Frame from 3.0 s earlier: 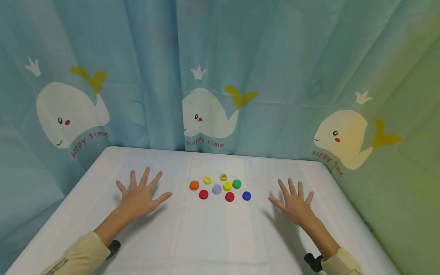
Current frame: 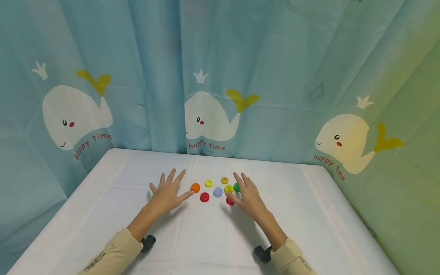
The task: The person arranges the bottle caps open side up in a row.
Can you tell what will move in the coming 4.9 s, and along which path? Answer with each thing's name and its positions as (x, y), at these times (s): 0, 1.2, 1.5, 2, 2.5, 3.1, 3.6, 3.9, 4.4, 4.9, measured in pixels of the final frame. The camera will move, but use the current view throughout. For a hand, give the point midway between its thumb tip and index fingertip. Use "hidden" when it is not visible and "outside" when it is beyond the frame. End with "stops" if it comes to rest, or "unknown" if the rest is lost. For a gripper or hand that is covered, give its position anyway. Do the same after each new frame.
left hand: (187, 182) (192, 184) (194, 186) (197, 192) (198, 197) (201, 201) (202, 200) (202, 199) (201, 197) (202, 194)
right hand: (230, 184) (217, 183) (213, 185) (209, 190) (206, 195) (205, 200) (205, 200) (206, 200) stops

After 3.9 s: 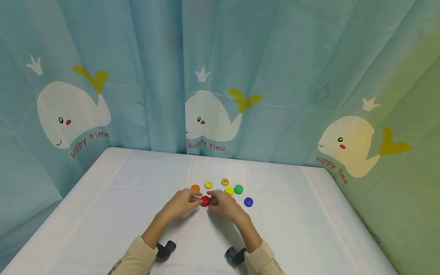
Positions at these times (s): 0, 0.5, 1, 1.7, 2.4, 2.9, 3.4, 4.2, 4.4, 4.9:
left hand: (202, 201) (201, 200) (202, 197) (206, 199) (206, 197) (205, 198) (205, 196) (205, 195) (205, 198) (203, 211)
right hand: (206, 203) (207, 202) (208, 201) (205, 202) (207, 200) (208, 199) (207, 200) (206, 197) (206, 199) (204, 211)

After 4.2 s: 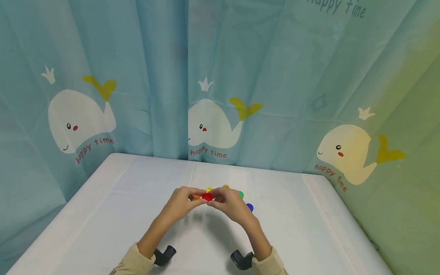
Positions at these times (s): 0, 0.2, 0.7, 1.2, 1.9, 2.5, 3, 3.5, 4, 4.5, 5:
red bottle cap: (207, 197) (207, 199) (205, 212) (203, 215) (201, 228) (197, 232) stops
left hand: (206, 199) (206, 202) (204, 215) (201, 219) (199, 231) (194, 236) (195, 237) (194, 237) (194, 236) (186, 229) (181, 207)
right hand: (207, 201) (207, 203) (205, 215) (203, 219) (202, 232) (197, 236) (197, 236) (197, 237) (197, 237) (208, 234) (216, 208)

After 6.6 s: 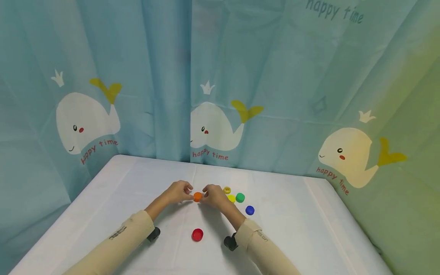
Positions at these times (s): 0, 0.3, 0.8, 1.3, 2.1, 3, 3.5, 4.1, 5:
orange bottle cap: (198, 196) (198, 196) (197, 195) (197, 195) (203, 195) (214, 203) (217, 204) (220, 207) (215, 225)
left hand: (192, 195) (193, 196) (194, 198) (195, 196) (202, 195) (214, 202) (217, 203) (218, 209) (214, 227)
right hand: (200, 197) (198, 198) (197, 198) (198, 198) (203, 198) (217, 206) (220, 208) (220, 207) (217, 228)

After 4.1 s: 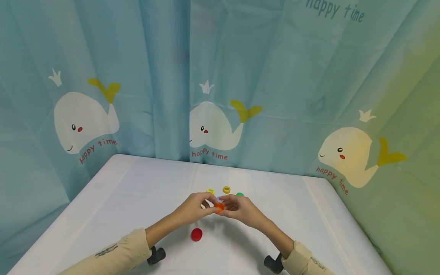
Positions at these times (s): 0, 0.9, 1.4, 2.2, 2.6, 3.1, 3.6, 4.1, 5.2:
orange bottle cap: (219, 207) (214, 225) (212, 231) stops
left hand: (217, 209) (213, 227) (211, 234) (211, 235) (209, 231) (207, 211) (204, 196) (202, 189) (205, 191)
right hand: (219, 207) (216, 228) (213, 235) (213, 236) (214, 234) (222, 215) (222, 198) (217, 190) (210, 192)

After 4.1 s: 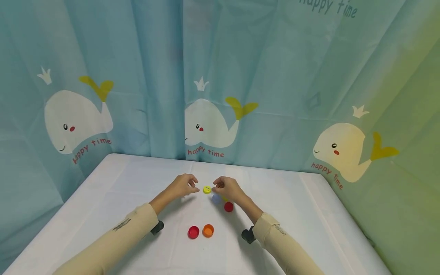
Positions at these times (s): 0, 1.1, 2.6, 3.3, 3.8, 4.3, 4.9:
light yellow bottle cap with printed top: (207, 189) (207, 189) (211, 183) (211, 187) (210, 188) (212, 193) (218, 197)
left hand: (198, 187) (202, 189) (203, 190) (208, 189) (208, 190) (211, 195) (217, 198)
right hand: (213, 188) (207, 190) (211, 186) (210, 191) (210, 191) (214, 196) (219, 201)

